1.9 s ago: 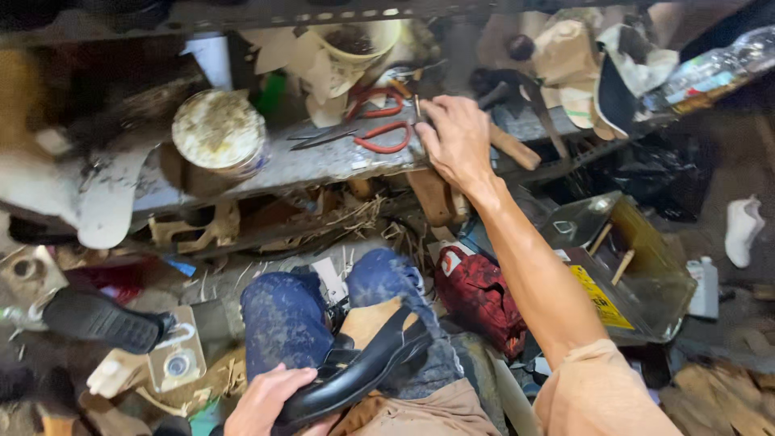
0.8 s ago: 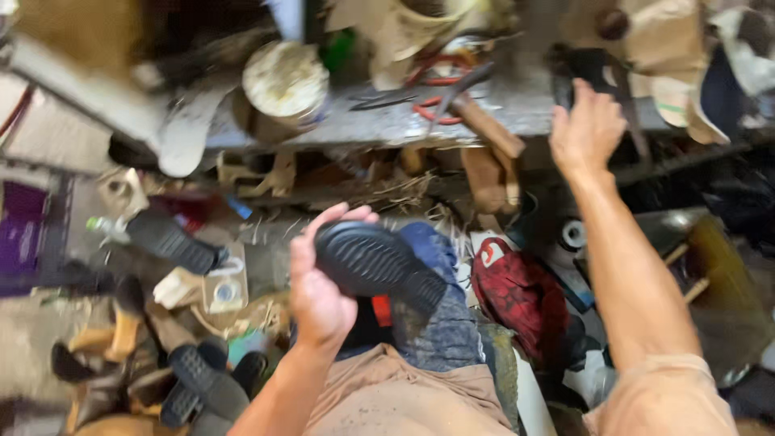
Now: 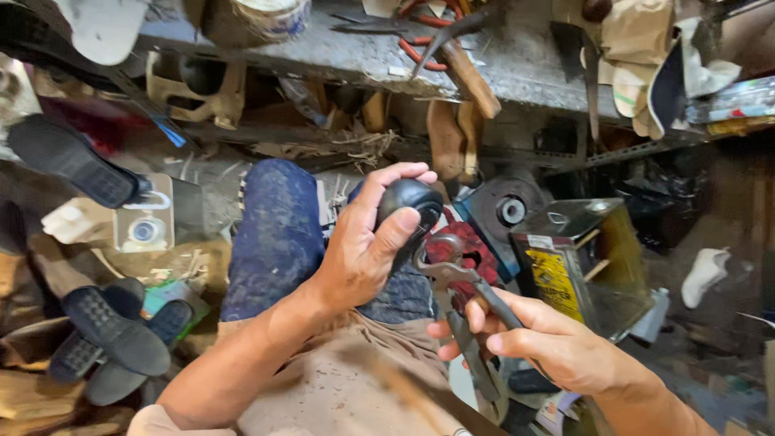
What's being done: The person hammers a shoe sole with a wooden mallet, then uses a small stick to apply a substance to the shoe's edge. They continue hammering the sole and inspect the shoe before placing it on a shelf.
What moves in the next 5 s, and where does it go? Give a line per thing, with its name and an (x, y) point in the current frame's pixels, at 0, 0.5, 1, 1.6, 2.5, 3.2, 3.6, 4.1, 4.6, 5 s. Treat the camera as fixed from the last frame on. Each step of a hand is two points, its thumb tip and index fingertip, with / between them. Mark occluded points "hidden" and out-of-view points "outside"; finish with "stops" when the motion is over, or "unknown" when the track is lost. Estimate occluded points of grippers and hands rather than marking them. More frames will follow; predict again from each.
black leather shoe on a wooden last: (406, 218) (414, 225) (348, 273) (350, 229) (350, 229) (348, 264) (306, 272) (369, 243) (336, 244) (340, 244)
black rubber sole: (412, 246) (432, 237) (353, 273) (364, 285) (315, 276) (81, 352) (86, 371) stops
wooden-handled cobbler's hammer: (458, 55) (458, 55) (458, 55) (458, 55) (458, 55) (458, 55) (458, 55) (459, 54) (481, 217) (519, 250)
metal pincers: (466, 297) (466, 293) (555, 105) (550, 127) stops
left hand: (412, 217)/(422, 177) (428, 229)/(441, 195) (337, 186)/(355, 180) (354, 274)/(352, 263) (290, 317)/(292, 296) (74, 371)/(12, 383) (325, 265)/(286, 224) (378, 265)/(365, 225) (409, 246)/(391, 228) (410, 247)/(393, 229)
right hand: (486, 346)/(482, 337) (483, 340)/(495, 335) (552, 138)/(551, 130) (533, 108)/(551, 82) (345, 334)/(346, 303) (373, 215)/(375, 197) (327, 249)/(327, 224) (462, 76)/(471, 60) (468, 241)/(464, 237) (503, 277)/(496, 285)

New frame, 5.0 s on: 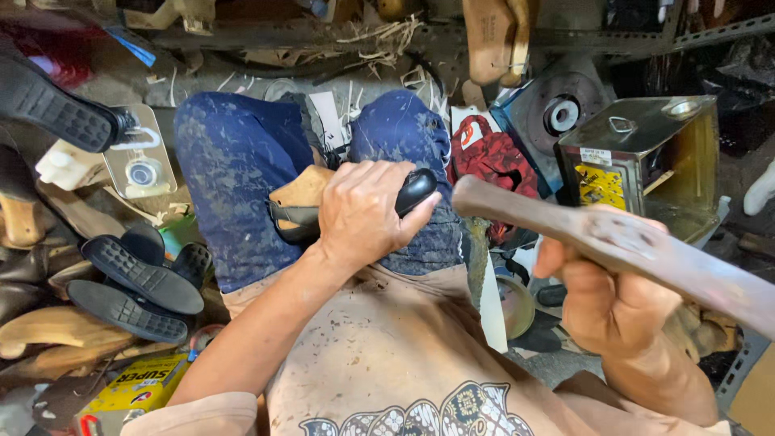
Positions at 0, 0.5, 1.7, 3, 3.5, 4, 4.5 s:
black leather shoe on a wooden last: (349, 202) (339, 204) (355, 198) (378, 253) (361, 260) (353, 256) (357, 248)
wooden-handled cobbler's hammer: (612, 246) (502, 200) (565, 149) (543, 201) (534, 348) (542, 288) (548, 251)
left hand: (438, 200)/(415, 176) (433, 205)/(409, 178) (433, 202)/(416, 178) (415, 289)/(410, 246) (396, 294)/(400, 244) (386, 282)/(386, 238) (382, 274)/(382, 236)
right hand: (574, 269)/(556, 265) (470, 222)/(475, 205) (525, 169)/(510, 233) (512, 219)/(502, 226) (479, 320)/(517, 318) (509, 301)/(516, 282) (506, 259)/(505, 240)

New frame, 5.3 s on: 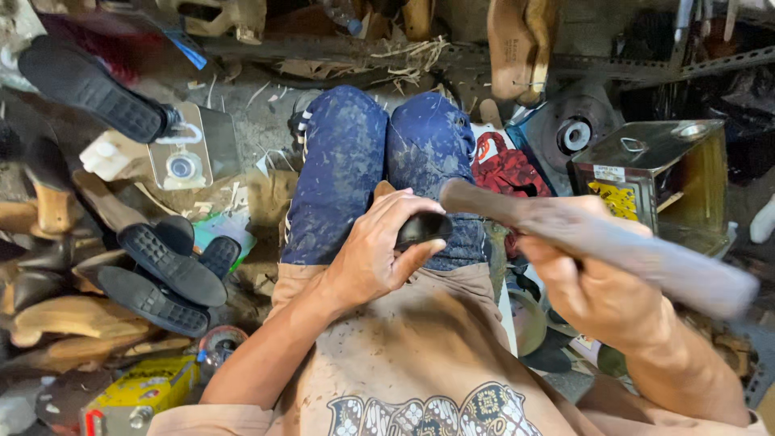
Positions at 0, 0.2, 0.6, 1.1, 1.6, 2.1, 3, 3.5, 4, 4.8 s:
black leather shoe on a wooden last: (415, 224) (408, 227) (401, 230) (392, 227) (375, 235) (363, 229) (353, 225) (349, 227) (343, 225) (349, 225)
wooden-handled cobbler's hammer: (587, 236) (553, 219) (578, 225) (573, 212) (517, 230) (495, 261) (432, 239) (426, 254) (450, 245) (452, 241)
left hand: (443, 250)/(438, 216) (436, 253)/(427, 216) (423, 258)/(423, 218) (409, 251)/(415, 219) (379, 266)/(383, 230) (363, 272)/(366, 232) (332, 257)/(337, 229) (320, 258)/(330, 231) (311, 256)/(320, 228) (334, 261)/(336, 230)
right hand: (535, 247)/(523, 222) (511, 243)/(508, 225) (533, 245)/(526, 226) (534, 237)/(534, 271) (490, 256)/(483, 246) (446, 285)/(450, 270) (414, 267)/(417, 253) (404, 265)/(416, 273) (397, 269)/(422, 283) (400, 259)/(408, 251)

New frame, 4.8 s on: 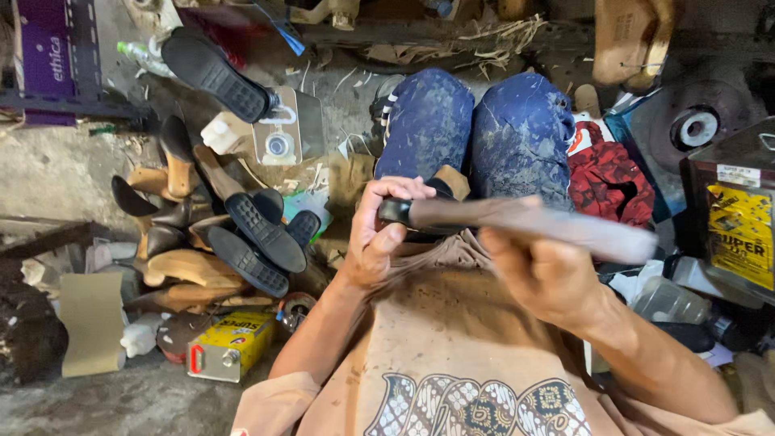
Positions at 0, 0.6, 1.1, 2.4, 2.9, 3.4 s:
black leather shoe on a wooden last: (421, 201) (436, 205) (487, 216) (497, 210) (503, 208) (443, 220)
wooden-handled cobbler's hammer: (527, 224) (533, 222) (623, 240) (666, 193) (679, 206) (647, 204)
left hand: (404, 234)/(408, 206) (446, 239)/(439, 213) (523, 246)/(518, 211) (551, 240)/(537, 202) (542, 234)/(537, 198) (418, 239)/(451, 200)
right hand: (469, 237)/(478, 231) (507, 242)/(522, 240) (589, 266)/(586, 239) (630, 220)/(643, 239) (643, 222)/(644, 258) (613, 224)/(601, 241)

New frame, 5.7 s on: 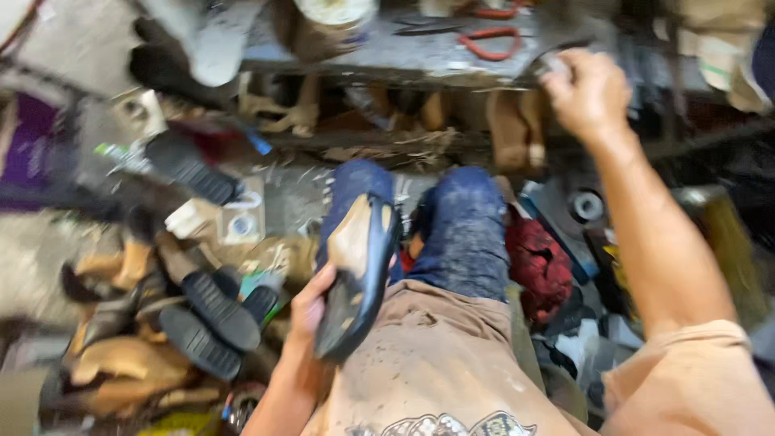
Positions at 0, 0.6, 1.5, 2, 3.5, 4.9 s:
black leather shoe on a wooden last: (356, 276) (347, 265) (323, 250) (299, 241) (424, 236) (429, 217)
wooden-handled cobbler's hammer: (559, 63) (583, 53) (583, 53) (583, 53) (583, 53) (601, 259)
left hand: (338, 275)/(368, 250) (318, 259)/(366, 239) (282, 246)/(327, 227) (260, 250)/(296, 233) (394, 236)/(411, 238) (489, 229)/(470, 211)
right hand: (553, 84)/(563, 64) (533, 158)/(541, 131) (502, 216)/(512, 194) (506, 213)/(516, 192) (585, 147)/(597, 127) (562, 255)/(554, 270)

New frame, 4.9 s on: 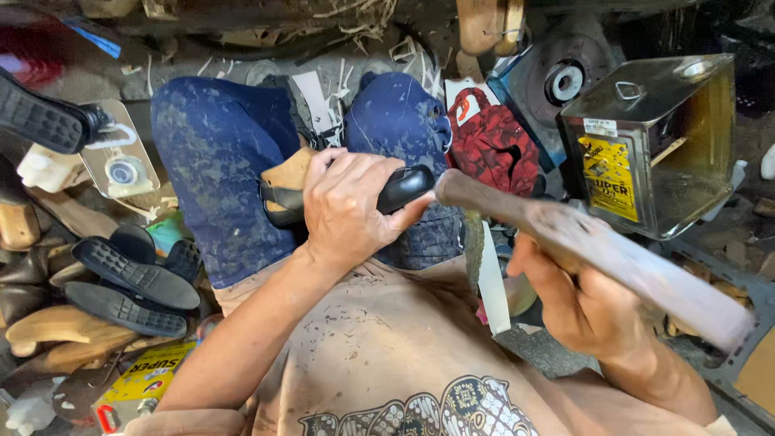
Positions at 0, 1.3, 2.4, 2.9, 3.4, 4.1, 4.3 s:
black leather shoe on a wooden last: (345, 191) (350, 186) (360, 182) (361, 179) (361, 177) (365, 253) (364, 253)
wooden-handled cobbler's hammer: (581, 242) (522, 190) (535, 156) (531, 158) (526, 160) (550, 272) (565, 331)
left hand: (432, 199)/(403, 173) (424, 197)/(405, 179) (429, 196)/(406, 176) (426, 196)/(407, 172) (423, 197)/(407, 171) (407, 281)/(398, 238) (408, 285)/(398, 240)
right hand: (531, 260)/(517, 265) (487, 231)/(509, 193) (498, 192)/(503, 160) (505, 189)/(513, 240) (496, 190)/(502, 234) (520, 292)/(513, 278) (511, 318)/(515, 292)

